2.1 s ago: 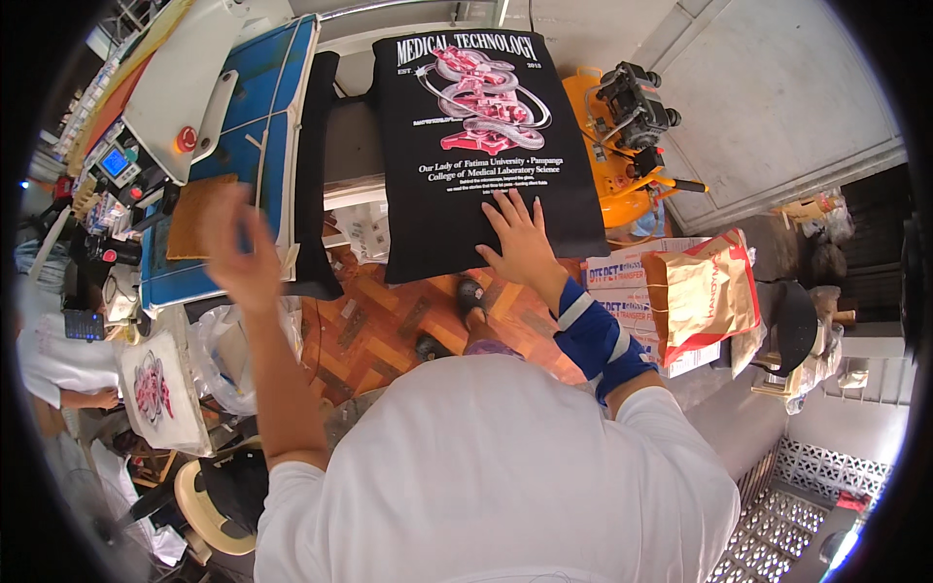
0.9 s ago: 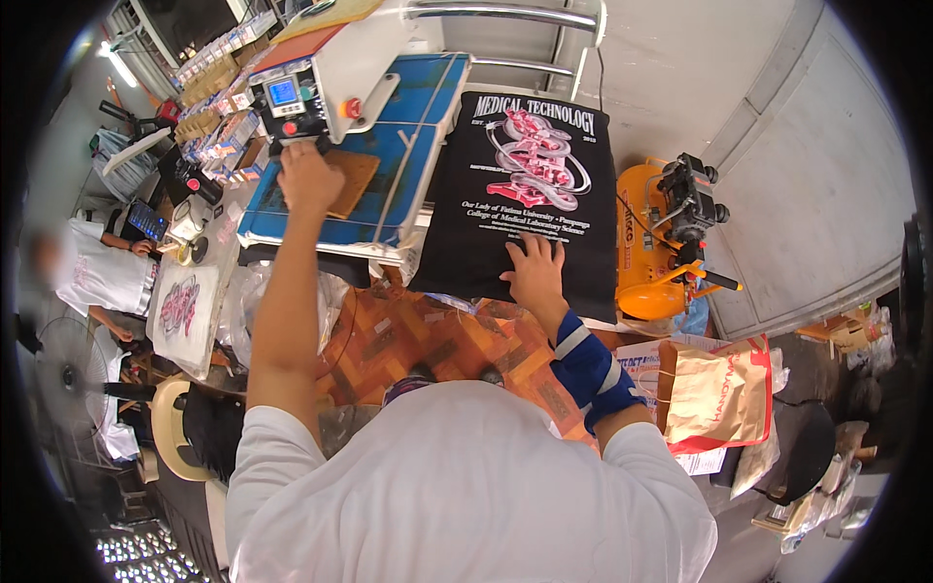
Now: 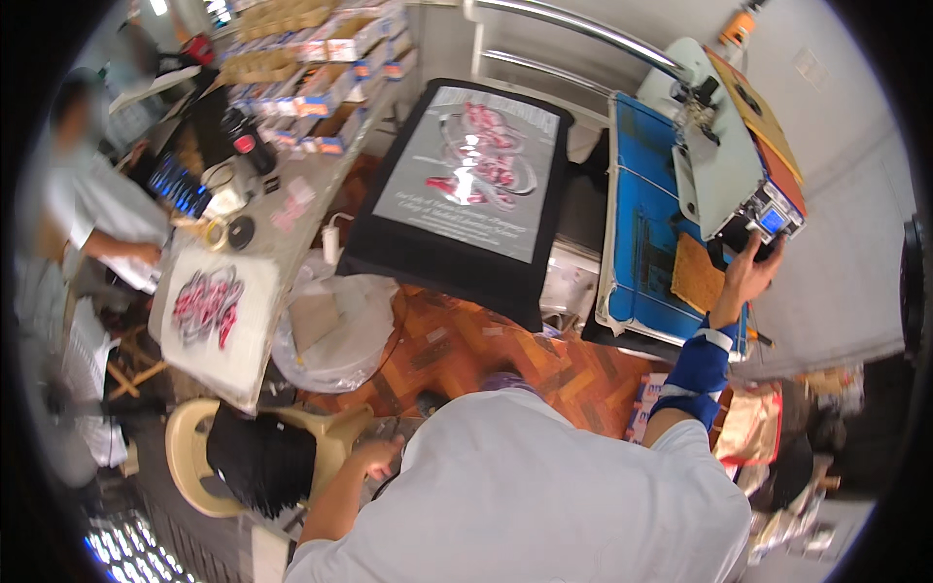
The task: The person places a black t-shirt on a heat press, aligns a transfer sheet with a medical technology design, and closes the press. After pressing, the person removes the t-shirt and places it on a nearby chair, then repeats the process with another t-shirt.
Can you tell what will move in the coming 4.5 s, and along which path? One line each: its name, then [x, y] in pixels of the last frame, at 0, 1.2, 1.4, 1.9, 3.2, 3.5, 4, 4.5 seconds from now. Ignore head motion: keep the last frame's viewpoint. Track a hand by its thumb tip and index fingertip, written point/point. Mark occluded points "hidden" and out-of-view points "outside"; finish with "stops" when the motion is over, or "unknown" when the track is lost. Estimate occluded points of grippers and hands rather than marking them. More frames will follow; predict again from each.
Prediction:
black t-shirt with printed design: [464, 197] [456, 203] [456, 173] [335, 550] outside outside outside outside
translucent transfer film sheet: [472, 168] [473, 171] [472, 139] [333, 551] hidden hidden outside outside
left hand: [397, 442]/[386, 445] [316, 237]/[311, 249] [287, 198]/[298, 190] outside outside unknown
right hand: [755, 229]/[779, 235] [525, 294]/[528, 293] [629, 180]/[627, 187] [145, 327]/[121, 286] outside unknown

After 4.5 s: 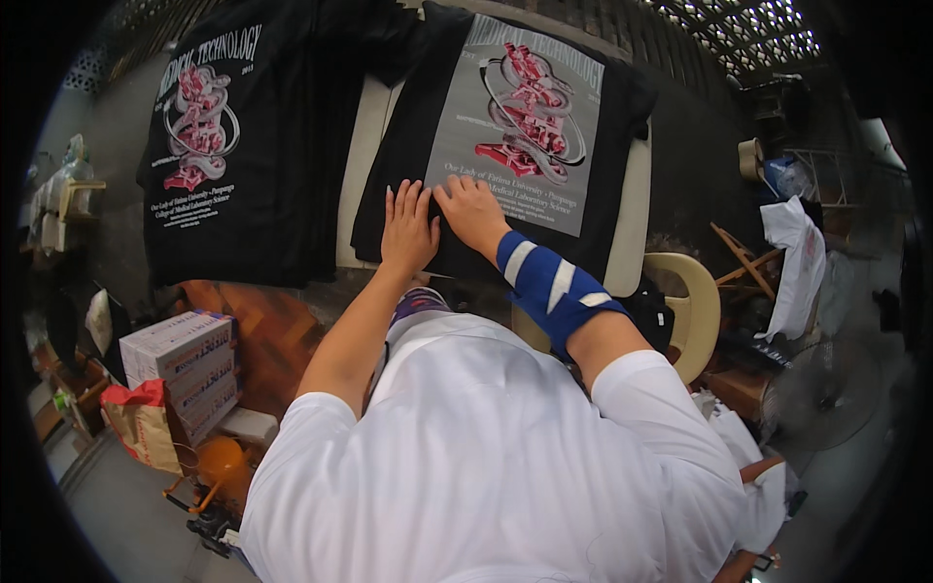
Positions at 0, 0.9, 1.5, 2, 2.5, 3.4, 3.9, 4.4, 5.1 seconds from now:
translucent transfer film sheet: [518, 124] [536, 114] [591, 124] [717, 183] [557, 420] [521, 456] [491, 458] [497, 468] [520, 439]
left hand: [434, 217]/[428, 187] [456, 165]/[454, 128] [468, 122]/[464, 87] [467, 121]/[465, 88] [495, 59]/[503, 51] [498, 335]/[509, 342] [476, 345]/[480, 344] [499, 333]/[501, 327] [467, 346]/[467, 336]
right hand: [448, 206]/[445, 192] [594, 113]/[592, 107] [665, 128]/[670, 122] [767, 268]/[767, 272] [491, 499]/[493, 499] [473, 446]/[472, 447] [440, 467]/[439, 464] [449, 458]/[457, 459] [483, 428]/[487, 432]

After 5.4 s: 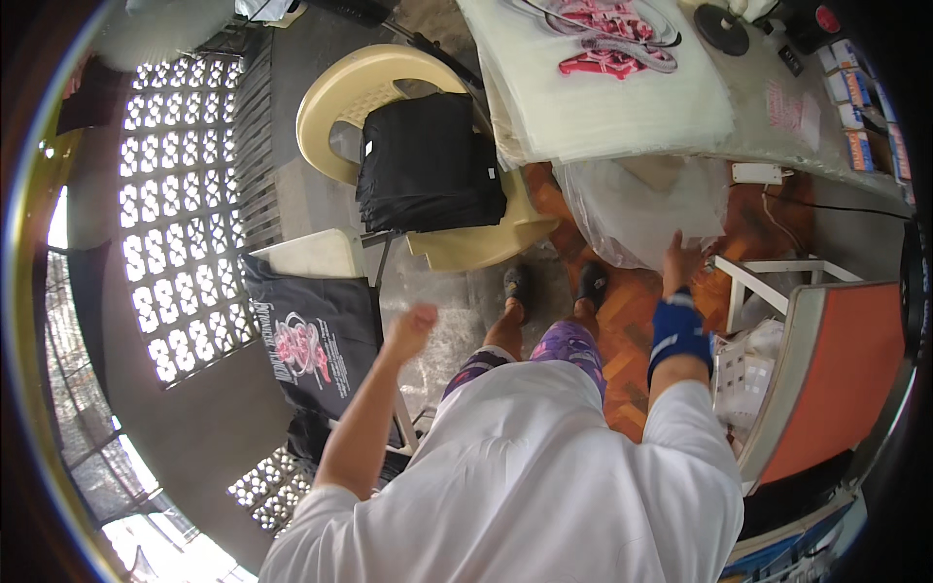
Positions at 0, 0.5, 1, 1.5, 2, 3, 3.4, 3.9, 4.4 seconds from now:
plain black t-shirt with white tag: [430, 163] [414, 172] [540, 465] [626, 468] [655, 411] [685, 392] [689, 373] [706, 369] [705, 359]
left hand: [426, 319]/[434, 312] [361, 157]/[352, 154] [509, 448]/[504, 466] [592, 473]/[609, 490] [649, 380]/[639, 365] unknown
right hand: [679, 233]/[695, 234] [595, 384]/[599, 383] [637, 465]/[659, 448] [667, 488]/[679, 490] [673, 476]/[687, 476] [672, 445]/[685, 447] [668, 442]/[681, 444] [683, 435]/[694, 436] [690, 418]/[702, 418]

